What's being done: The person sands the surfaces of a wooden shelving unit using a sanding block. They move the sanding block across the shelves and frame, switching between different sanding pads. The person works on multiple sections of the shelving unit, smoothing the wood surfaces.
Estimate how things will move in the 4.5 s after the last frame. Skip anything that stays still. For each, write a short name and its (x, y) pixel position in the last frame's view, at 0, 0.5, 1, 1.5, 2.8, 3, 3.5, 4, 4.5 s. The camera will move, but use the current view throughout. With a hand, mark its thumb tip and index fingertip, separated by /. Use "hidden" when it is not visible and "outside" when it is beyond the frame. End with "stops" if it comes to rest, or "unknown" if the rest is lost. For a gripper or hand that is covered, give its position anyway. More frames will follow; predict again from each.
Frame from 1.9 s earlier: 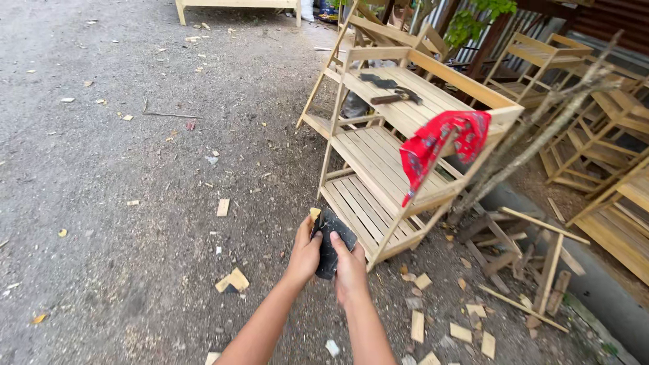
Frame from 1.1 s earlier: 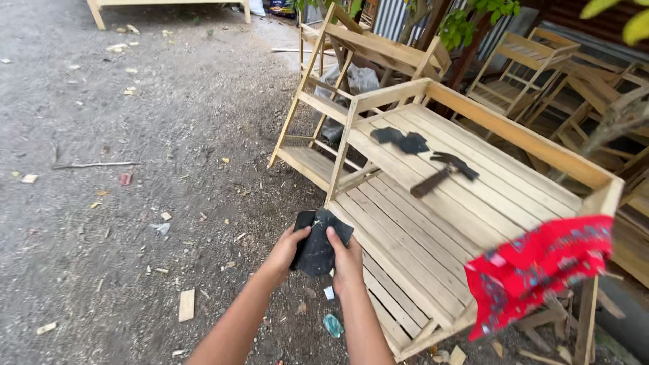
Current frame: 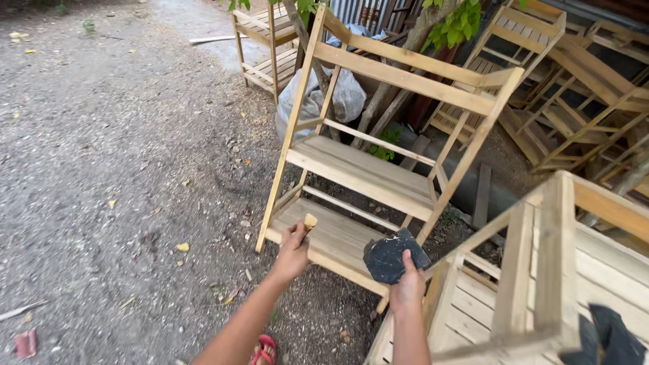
large black sandpaper pad with tan backing: (393, 257) (371, 183) (379, 176) (413, 221) hidden hidden hidden hidden (383, 183)
small folded black sandpaper with tan backing: (307, 224) (292, 164) (312, 167) (304, 155) (304, 175) (305, 176) (305, 170) (304, 164) (303, 156)
left hand: (306, 237)/(302, 219) (292, 176)/(293, 162) (315, 180)/(310, 162) (304, 160)/(301, 149) (304, 183)/(294, 168) (305, 186)/(296, 170) (306, 178)/(297, 163) (306, 173)/(299, 156) (305, 164)/(300, 151)
right hand: (406, 252)/(403, 244) (386, 177)/(383, 178) (367, 185)/(374, 170) (389, 215)/(400, 214) (313, 169)/(317, 167) (346, 175)/(354, 172) (315, 164)/(319, 156) (308, 166)/(310, 155) (360, 178)/(356, 181)

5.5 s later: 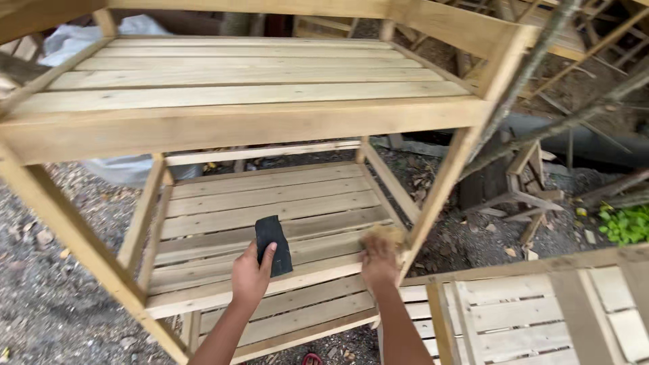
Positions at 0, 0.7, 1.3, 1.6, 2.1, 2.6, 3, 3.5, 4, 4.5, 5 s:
large black sandpaper pad with tan backing: (384, 242) (396, 248) (409, 253) (381, 223) (380, 230) (374, 232) (388, 232) (383, 232) (390, 230) (372, 216) hidden
small folded black sandpaper with tan backing: (273, 245) outside outside hidden hidden hidden hidden hidden hidden hidden hidden
left hand: (273, 245)/(265, 246) outside (534, 254)/(549, 235) (361, 243)/(363, 224) (284, 260)/(274, 240) (283, 261)/(274, 240) (273, 263)/(264, 239) (250, 251)/(237, 234) (245, 254)/(237, 236) (241, 257)/(234, 238) (233, 259)/(216, 244)
right hand: (358, 254)/(359, 236) (435, 292)/(433, 307) (418, 254)/(412, 258) (374, 234)/(379, 220) (360, 247)/(363, 237) (351, 238)/(358, 231) (373, 245)/(379, 225) (364, 247)/(367, 227) (371, 236)/(371, 222) (352, 230)/(355, 213) (309, 224)/(308, 207)

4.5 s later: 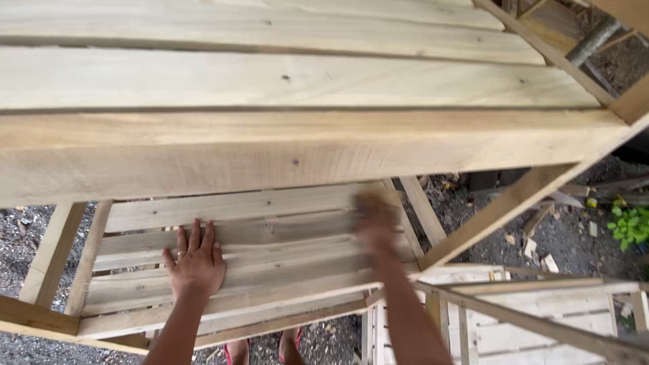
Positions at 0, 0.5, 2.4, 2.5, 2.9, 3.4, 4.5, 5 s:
large black sandpaper pad with tan backing: (376, 206) hidden (317, 205) (374, 208) (182, 259) (225, 237) (403, 232) (304, 236)
left hand: (216, 246)/(208, 220) (206, 246)/(186, 226) (200, 247)/(178, 224) (188, 256)/(166, 234) (156, 267)/(152, 247) (107, 317)/(113, 302) (201, 257)/(198, 239) (230, 251)/(218, 224)
right hand: (350, 219)/(357, 199) (300, 209)/(301, 187) (316, 228)/(308, 209) (353, 221)/(351, 202) (176, 301)/(166, 273) (205, 260)/(210, 235) (375, 247)/(376, 235) (287, 260)/(287, 233)

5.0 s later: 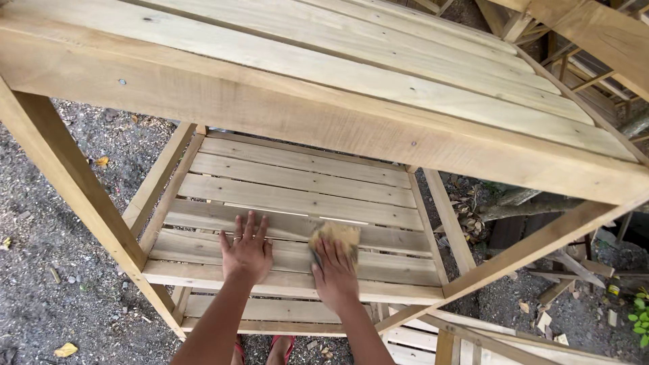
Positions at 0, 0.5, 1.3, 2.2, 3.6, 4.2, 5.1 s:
large black sandpaper pad with tan backing: (336, 243) (322, 224) (324, 261) (259, 202) (185, 237) outside outside
left hand: (267, 241)/(262, 214) (268, 243)/(262, 216) (267, 244)/(262, 218) (262, 232)/(244, 204) (98, 275)/(80, 243) outside outside
right hand: (316, 262)/(320, 237) (303, 243)/(307, 223) (308, 286)/(309, 260) (250, 233)/(243, 211) (183, 253)/(196, 246) outside outside

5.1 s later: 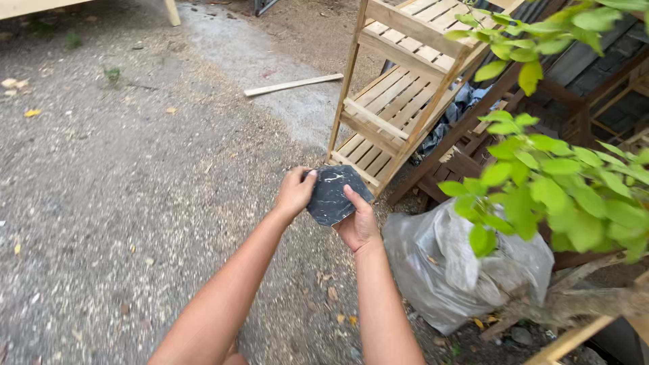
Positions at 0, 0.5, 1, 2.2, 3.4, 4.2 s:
large black sandpaper pad with tan backing: (336, 195) (347, 125) (352, 54) (431, 40) (429, 46) (385, 72)
left hand: (315, 171)/(312, 170) (333, 101)/(323, 92) (349, 34)/(344, 31) (437, 21)/(446, 27) (444, 35)/(454, 43) (444, 36)/(457, 40)
right hand: (348, 188)/(336, 179) (348, 127)/(349, 120) (349, 55)/(359, 47) (413, 38)/(431, 38) (415, 42)/(428, 46) (393, 71)/(398, 81)

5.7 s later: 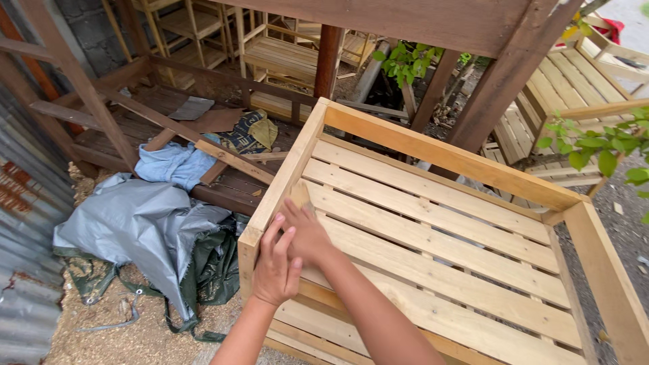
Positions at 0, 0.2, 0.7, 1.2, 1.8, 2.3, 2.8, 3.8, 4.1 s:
large black sandpaper pad with tan backing: (300, 200) (372, 230) (407, 248) (354, 233) (329, 253) (332, 216) (361, 182) (446, 287) (441, 224)
left hand: (298, 258)/(290, 230) (298, 259)/(288, 234) (312, 242)/(295, 205) (299, 241)/(289, 216) (302, 239)/(287, 208) (304, 235)/(295, 206) (308, 245)/(301, 217) (378, 229)/(368, 204) (373, 226)/(366, 201)
right hand: (273, 240)/(271, 211) (356, 257)/(355, 226) (388, 271)/(389, 242) (335, 260)/(337, 229) (310, 294)/(311, 257) (313, 245)/(315, 217) (338, 191)/(351, 172) (410, 291)/(424, 267) (426, 223)/(452, 207)

